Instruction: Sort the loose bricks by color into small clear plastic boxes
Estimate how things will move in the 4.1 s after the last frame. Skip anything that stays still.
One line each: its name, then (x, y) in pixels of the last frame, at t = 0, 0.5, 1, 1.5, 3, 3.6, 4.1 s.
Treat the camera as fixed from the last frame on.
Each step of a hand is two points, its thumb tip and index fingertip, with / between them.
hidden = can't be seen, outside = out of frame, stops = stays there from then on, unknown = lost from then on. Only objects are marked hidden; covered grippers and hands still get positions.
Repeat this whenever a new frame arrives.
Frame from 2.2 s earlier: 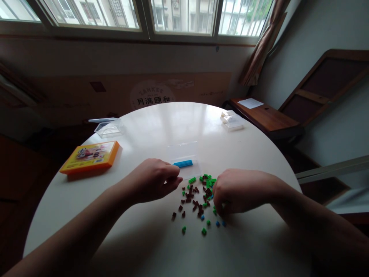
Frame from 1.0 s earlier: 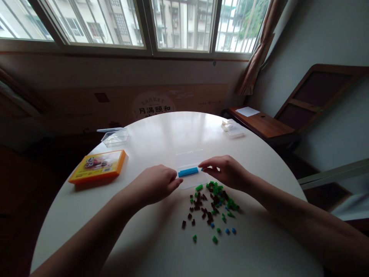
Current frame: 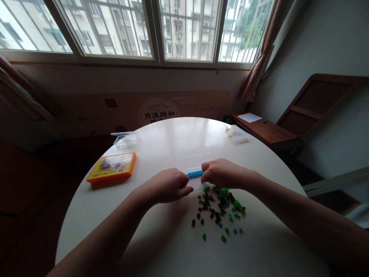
small blue brick: hidden hidden (206, 180) hidden (204, 173) stops
right hand: (207, 180)/(206, 186) (214, 178)/(205, 185) (214, 175)/(206, 180) (215, 175)/(208, 179) (213, 171)/(207, 175) stops

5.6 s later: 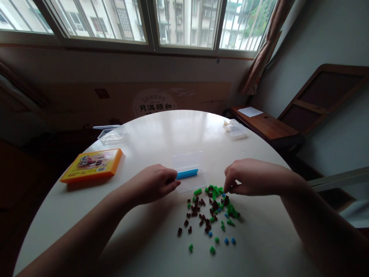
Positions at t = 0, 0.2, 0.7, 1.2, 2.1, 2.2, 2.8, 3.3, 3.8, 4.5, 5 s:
small blue brick: hidden hidden hidden hidden (196, 179) (196, 180) (197, 176) (198, 175) (196, 171) (195, 171) hidden
right hand: (234, 190)/(225, 197) (233, 190)/(225, 197) (235, 190)/(231, 193) (231, 179)/(226, 186) (200, 177)/(196, 180) (201, 177)/(196, 179) (203, 175)/(199, 178) (201, 174)/(199, 176) (200, 171)/(198, 174) (200, 171)/(198, 173) (205, 166)/(202, 167)

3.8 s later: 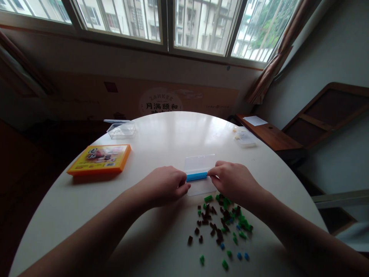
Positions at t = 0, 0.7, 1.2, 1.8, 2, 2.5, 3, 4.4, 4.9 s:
small blue brick: (238, 226) (238, 226) (238, 226) (238, 226) (238, 226) (238, 226) (238, 226) (238, 226) (208, 184)
right hand: (212, 175)/(209, 179) (211, 175)/(208, 178) (219, 171)/(214, 171) (249, 221)/(237, 229) (252, 223)/(242, 230) (249, 223)/(243, 230) (244, 222)/(248, 229) (218, 181)/(208, 183) (219, 183)/(210, 188)

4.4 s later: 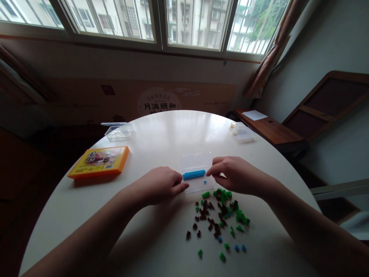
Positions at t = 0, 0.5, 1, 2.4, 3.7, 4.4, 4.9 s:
small blue brick: (205, 182) (205, 181) (205, 174) hidden hidden hidden hidden
right hand: (214, 178)/(205, 180) (215, 180)/(207, 185) (213, 174)/(207, 178) (216, 173)/(207, 175) (250, 235)/(256, 246) (247, 233)/(253, 243) (212, 174)/(211, 178)

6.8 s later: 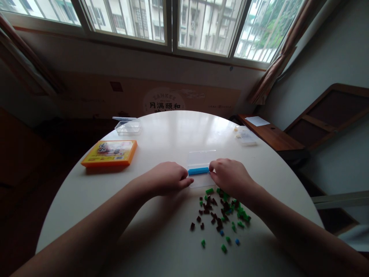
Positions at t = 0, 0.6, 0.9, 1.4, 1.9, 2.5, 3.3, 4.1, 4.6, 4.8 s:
left hand: (194, 181)/(181, 187) (194, 182)/(181, 187) (194, 181)/(180, 187) (193, 182)/(181, 188) (194, 182)/(181, 188) (195, 178)/(180, 187) (194, 177)/(179, 186) (194, 177)/(179, 186) (205, 174)/(196, 175) (215, 187)/(222, 182)
right hand: (212, 170)/(212, 173) (212, 171)/(212, 173) (212, 172)/(214, 177) (212, 173)/(213, 178) (213, 171)/(211, 175) (231, 186)/(224, 188) (246, 230)/(247, 240) (253, 194)/(252, 198) (233, 179)/(233, 179) (222, 187)/(220, 186)

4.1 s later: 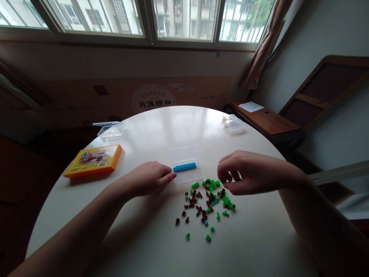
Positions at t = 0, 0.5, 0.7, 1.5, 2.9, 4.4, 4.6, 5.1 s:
left hand: (177, 175)/(164, 186) (180, 173)/(173, 175) (188, 185)/(194, 180) (176, 165)/(178, 162) (175, 173)/(173, 175) (176, 174)/(177, 169) stops
right hand: (230, 186)/(229, 190) (210, 174)/(210, 174) (198, 183)/(197, 182) (196, 165)/(195, 165) (197, 169)/(195, 171) stops

